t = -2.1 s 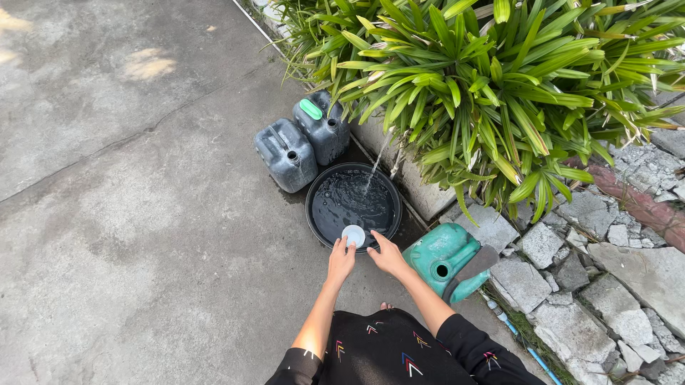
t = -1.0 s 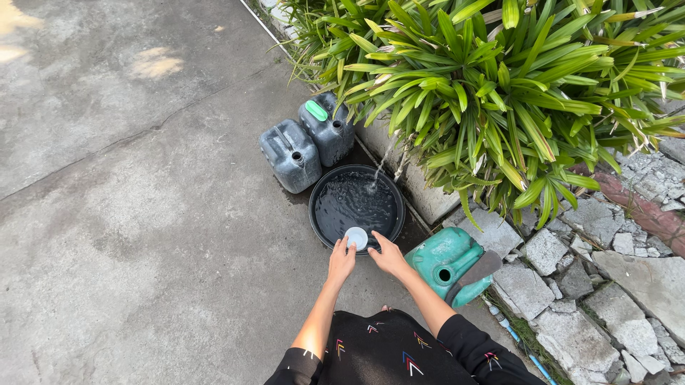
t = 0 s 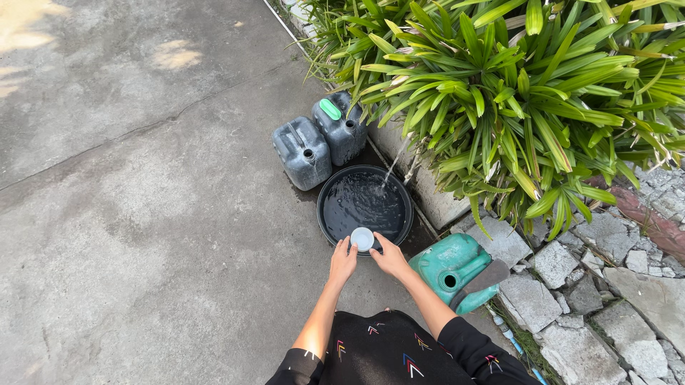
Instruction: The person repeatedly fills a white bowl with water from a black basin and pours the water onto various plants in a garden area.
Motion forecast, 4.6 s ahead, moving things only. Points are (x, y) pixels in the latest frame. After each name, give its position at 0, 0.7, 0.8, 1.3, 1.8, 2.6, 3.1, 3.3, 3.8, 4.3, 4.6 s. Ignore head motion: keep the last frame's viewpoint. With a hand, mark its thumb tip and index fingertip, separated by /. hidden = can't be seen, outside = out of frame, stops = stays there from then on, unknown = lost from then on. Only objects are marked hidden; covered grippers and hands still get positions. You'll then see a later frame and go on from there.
left hand: (355, 242)/(347, 234) (356, 242)/(347, 234) (356, 242)/(347, 234) (348, 235)/(354, 242) (348, 234)/(351, 255) (359, 237)/(350, 252) (355, 235)/(361, 243) (352, 234)/(357, 244) (356, 226)/(354, 226) (360, 244)/(354, 240) (356, 253)/(350, 246)
right hand: (370, 250)/(376, 230) (371, 250)/(377, 231) (370, 250)/(376, 230) (376, 235)/(370, 229) (392, 229)/(385, 253) (379, 234)/(379, 243) (385, 226)/(382, 247) (375, 228)/(372, 245) (378, 239)/(381, 236) (379, 242)/(385, 237) (367, 243)/(380, 236)

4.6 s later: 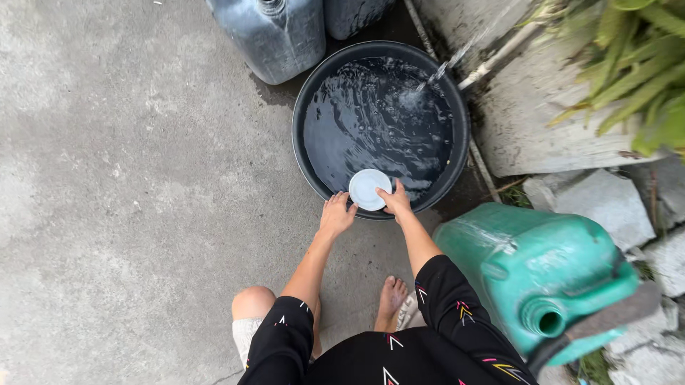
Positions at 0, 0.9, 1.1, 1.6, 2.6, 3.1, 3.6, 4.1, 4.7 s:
white plastic bowl: (370, 189) (367, 175) (355, 164) (30, 84) outside outside outside hidden outside
left hand: (355, 205)/(346, 192) (335, 196)/(323, 181) (295, 194)/(281, 178) outside/(8, 241) outside outside outside outside outside
right hand: (376, 189)/(397, 177) (379, 187)/(380, 160) (374, 182)/(372, 143) (117, 130)/(114, 46) outside outside unknown

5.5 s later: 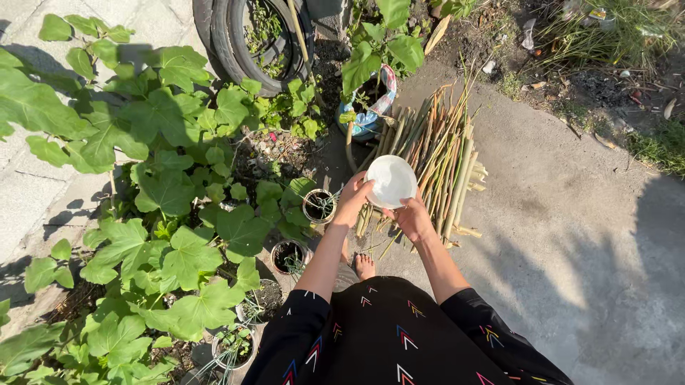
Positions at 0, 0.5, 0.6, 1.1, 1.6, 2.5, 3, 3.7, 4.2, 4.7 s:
white plastic bowl: (390, 182) (398, 108) (400, 95) (405, 75) (415, 64) (436, 21) (400, 97) (470, 273) outside outside
left hand: (371, 180)/(370, 172) (367, 99)/(377, 105) (369, 84)/(380, 91) (369, 55)/(383, 68) (355, 66)/(368, 75) (353, 88)/(363, 98) (367, 112)/(370, 120) (451, 263)/(451, 250) outside outside
right hand: (400, 198)/(404, 173) (405, 126)/(415, 104) (406, 115)/(417, 94) (411, 84)/(430, 76) (412, 74)/(437, 60) (419, 49)/(443, 14) (412, 112)/(423, 107) (466, 295)/(485, 290) outside outside

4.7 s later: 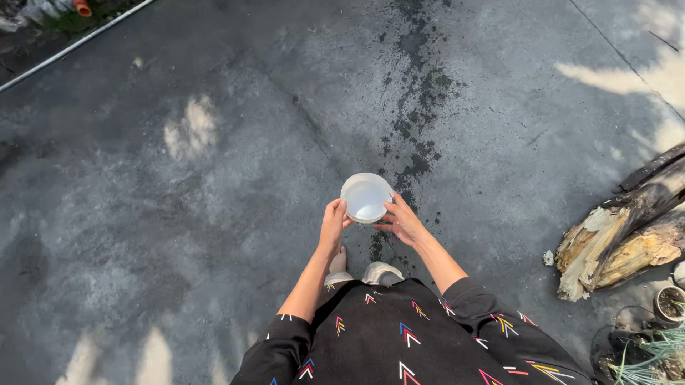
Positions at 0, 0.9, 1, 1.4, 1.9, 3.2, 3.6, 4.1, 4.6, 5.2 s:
white plastic bowl: (366, 198) outside outside outside outside outside outside outside outside (315, 83)
left hand: (342, 202)/(343, 199) outside outside outside outside outside outside outside outside (354, 117)/(351, 125)
right hand: (387, 203)/(385, 189) outside outside outside outside outside outside outside outside (308, 56)/(296, 83)

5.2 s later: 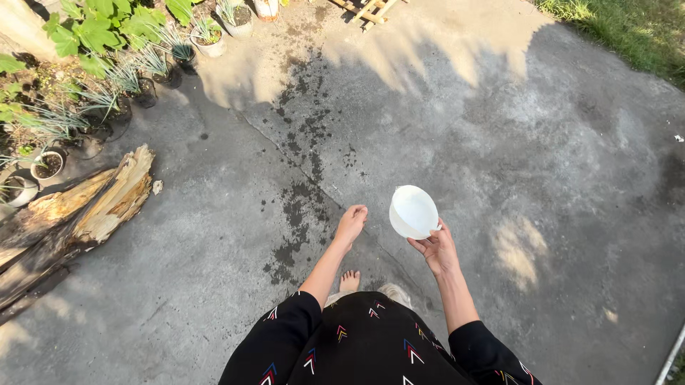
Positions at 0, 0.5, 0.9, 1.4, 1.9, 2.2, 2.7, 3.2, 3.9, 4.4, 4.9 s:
white plastic bowl: (414, 212) (425, 45) outside outside outside outside outside outside outside outside outside
left hand: (365, 208)/(366, 207) (390, 66)/(391, 72) outside outside outside outside outside outside outside outside outside
right hand: (431, 231)/(433, 214) (442, 51)/(437, 46) outside outside outside outside outside outside outside outside outside

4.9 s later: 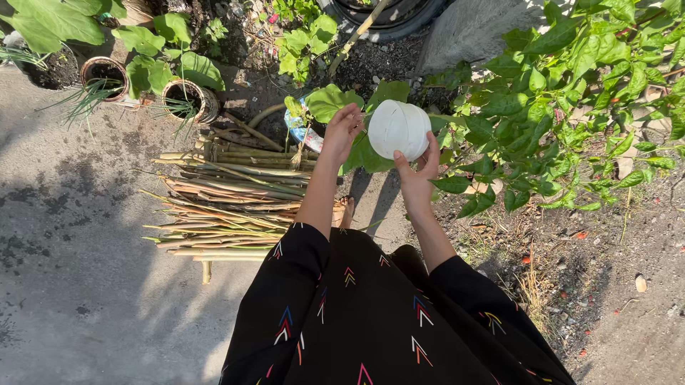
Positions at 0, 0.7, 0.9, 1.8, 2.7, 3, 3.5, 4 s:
white plastic bowl: (399, 130) (405, 122) (402, 116) (349, 225) outside outside outside outside
left hand: (351, 117)/(355, 106) (313, 131)/(315, 122) (311, 134)/(312, 125) (317, 229)/(326, 215) outside outside outside outside
right hand: (395, 153)/(430, 132) (395, 148)/(431, 124) (390, 146)/(426, 118) (368, 242)/(377, 221) outside outside outside outside

